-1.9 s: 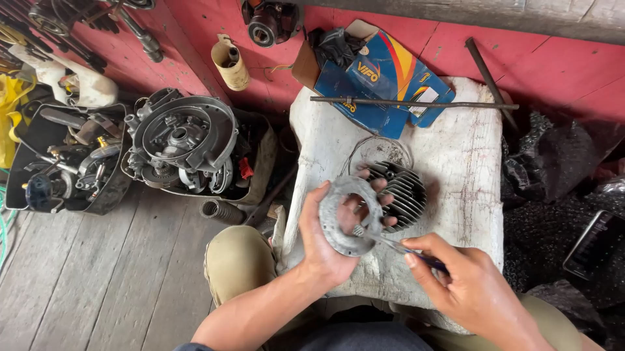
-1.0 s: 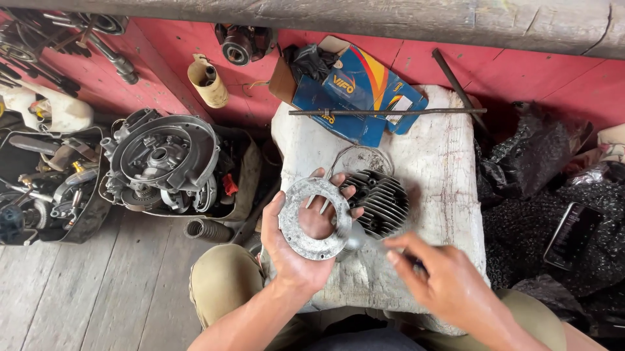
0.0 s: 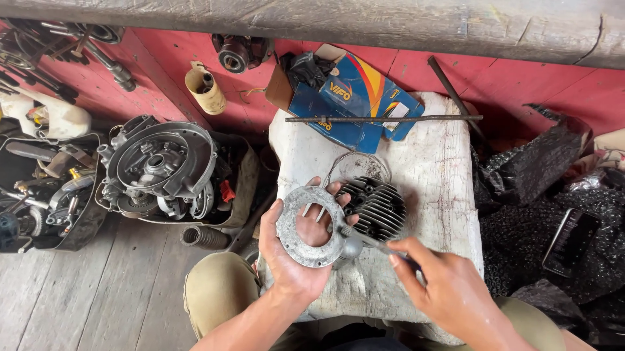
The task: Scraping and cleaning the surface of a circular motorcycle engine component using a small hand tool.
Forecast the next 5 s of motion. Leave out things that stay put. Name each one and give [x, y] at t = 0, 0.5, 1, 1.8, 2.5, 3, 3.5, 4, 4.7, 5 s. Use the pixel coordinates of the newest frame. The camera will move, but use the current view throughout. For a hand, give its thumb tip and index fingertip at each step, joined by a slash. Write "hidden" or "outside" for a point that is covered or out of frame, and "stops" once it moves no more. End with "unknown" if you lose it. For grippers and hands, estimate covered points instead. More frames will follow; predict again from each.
circular metal ring plate: [311, 226] [313, 228] [312, 230] [315, 226] [323, 224] [330, 224] [378, 230] [372, 249] [368, 242] [367, 240]
toothbrush with dark blue handle: [387, 250] [381, 267] [382, 267] [390, 257] [391, 253] [395, 272] [433, 249] [421, 240] [412, 241] [406, 243]
left hand: [279, 203]/[318, 183] [279, 204]/[322, 182] [278, 205]/[322, 184] [280, 204]/[324, 183] [290, 203]/[330, 182] [300, 196]/[347, 184] [365, 183]/[416, 197] [370, 208]/[414, 233] [363, 200]/[408, 214] [360, 200]/[403, 208]
right hand: [394, 265]/[390, 251] [388, 281]/[382, 272] [384, 279]/[380, 268] [392, 269]/[389, 262] [401, 264]/[399, 253] [407, 287]/[400, 273] [445, 259]/[439, 249] [428, 252]/[430, 239] [413, 260]/[406, 246] [412, 256]/[407, 246]

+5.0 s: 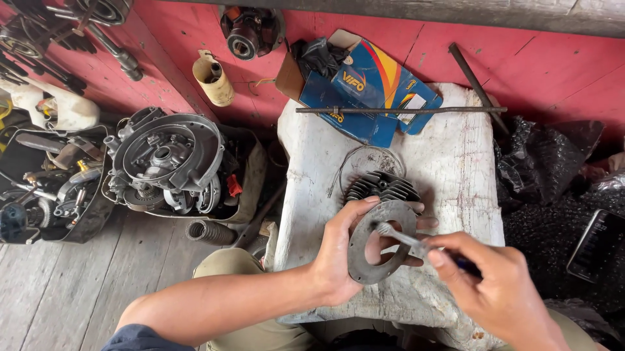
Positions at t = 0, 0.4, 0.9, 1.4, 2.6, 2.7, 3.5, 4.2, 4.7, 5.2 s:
toothbrush with dark blue handle: [425, 247] [411, 261] [420, 251] [404, 264] [420, 243] [415, 250] [401, 268] [405, 261] [418, 243] [409, 258]
right hand: [431, 261]/[425, 250] [417, 275]/[408, 264] [426, 264]/[419, 258] [412, 277]/[403, 274] [427, 258]/[419, 257] [420, 264]/[409, 264] [408, 277]/[400, 278] [413, 272]/[402, 267] [424, 259]/[414, 254] [416, 269]/[407, 266]

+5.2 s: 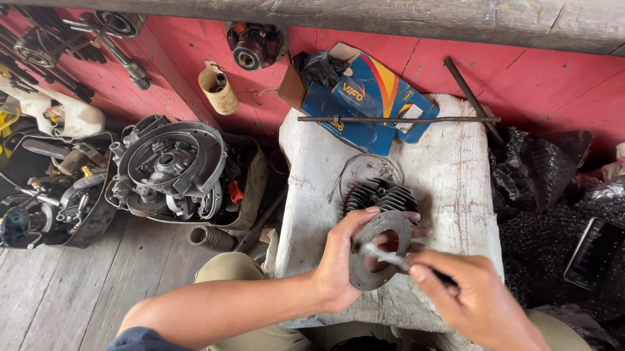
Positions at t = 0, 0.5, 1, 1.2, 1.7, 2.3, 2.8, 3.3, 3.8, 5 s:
circular metal ring plate: [380, 251] [381, 250] [379, 250] [378, 250] [379, 251] [377, 253] [376, 255] [377, 262] [375, 264] [377, 253]
toothbrush with dark blue handle: [407, 264] [415, 248] [403, 266] [412, 250] [407, 260] [394, 273] [421, 246] [407, 264] [408, 273] [407, 271]
left hand: [376, 211]/[421, 218] [376, 208]/[420, 217] [375, 210]/[418, 217] [375, 209]/[415, 219] [377, 210]/[413, 218] [373, 211]/[414, 221] [374, 217]/[420, 223] [374, 221]/[416, 229] [375, 221]/[417, 230] [374, 214]/[414, 223]
right hand: [414, 275]/[405, 272] [422, 263]/[411, 260] [409, 276]/[400, 274] [417, 265]/[406, 263] [413, 270]/[405, 269] [402, 281]/[390, 279] [428, 255]/[420, 256] [412, 268]/[404, 279] [407, 273]/[401, 282] [414, 280]/[411, 281]

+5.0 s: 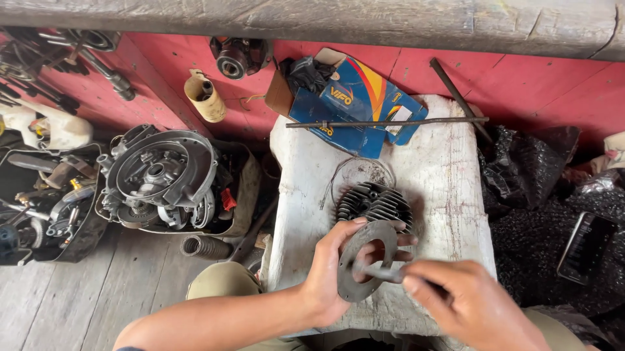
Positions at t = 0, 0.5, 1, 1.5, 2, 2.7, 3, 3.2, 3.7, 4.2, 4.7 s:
toothbrush with dark blue handle: [399, 277] [408, 259] [387, 289] [410, 256] [394, 285] [403, 270] [396, 281] [397, 275] [408, 263] [390, 287] [409, 260]
left hand: [362, 222]/[404, 229] [364, 222]/[404, 237] [366, 225]/[407, 238] [366, 225]/[411, 234] [367, 229]/[410, 240] [368, 230]/[406, 241] [368, 229]/[411, 239] [368, 229]/[382, 256] [367, 227]/[409, 241] stops
right hand: [406, 286]/[404, 287] [416, 272]/[407, 268] [392, 297]/[395, 305] [415, 270]/[404, 266] [398, 292]/[396, 296] [409, 281]/[403, 284] [401, 289]/[398, 291] [402, 284]/[397, 292] [414, 273]/[405, 273] [395, 295]/[394, 298] [416, 270]/[408, 269]

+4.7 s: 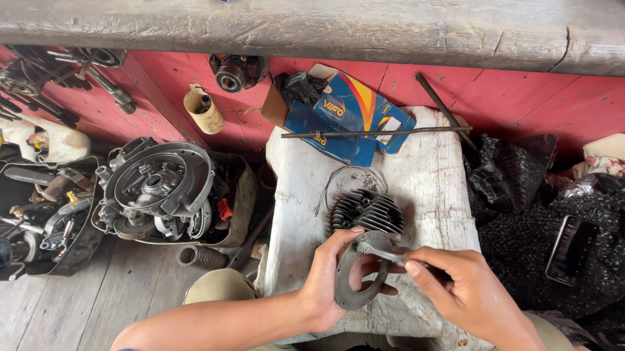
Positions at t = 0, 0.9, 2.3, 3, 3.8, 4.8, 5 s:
toothbrush with dark blue handle: [401, 259] [401, 262] [399, 264] [390, 281] [395, 279] [394, 284] [419, 258]
right hand: [408, 269]/[401, 269] [407, 272]/[400, 271] [404, 274]/[398, 272] [395, 288]/[387, 288] [402, 287]/[398, 288] [402, 293]/[398, 288] [430, 267]/[423, 268]

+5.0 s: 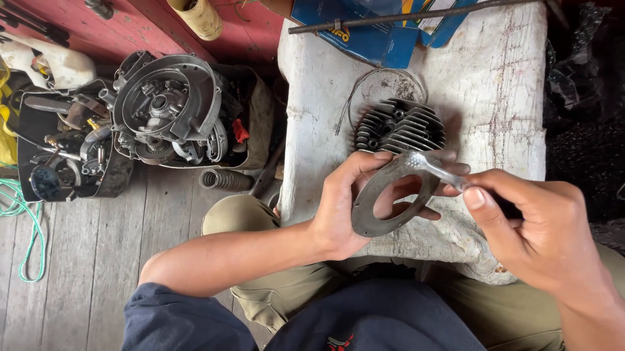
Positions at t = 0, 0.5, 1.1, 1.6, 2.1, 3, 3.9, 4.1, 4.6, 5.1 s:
toothbrush with dark blue handle: [459, 182] [448, 184] [446, 184] [440, 183] [439, 178] [441, 177] [446, 186] [446, 186] [446, 185] [422, 199]
left hand: [386, 153]/[451, 163] [379, 157]/[448, 161] [380, 153]/[447, 158] [377, 154]/[443, 158] [378, 148]/[439, 158] [382, 146]/[440, 152] [376, 140]/[440, 146] [378, 143]/[442, 149] [388, 148]/[447, 155] [385, 147]/[437, 158]
right hand: [472, 194]/[462, 194] [458, 197]/[453, 197] [456, 197]/[451, 197] [450, 199]/[447, 186] [452, 187]/[458, 179] [451, 188]/[452, 175] [456, 198]/[441, 208] [457, 198]/[441, 206] [456, 197]/[440, 206] [430, 213]/[415, 218]

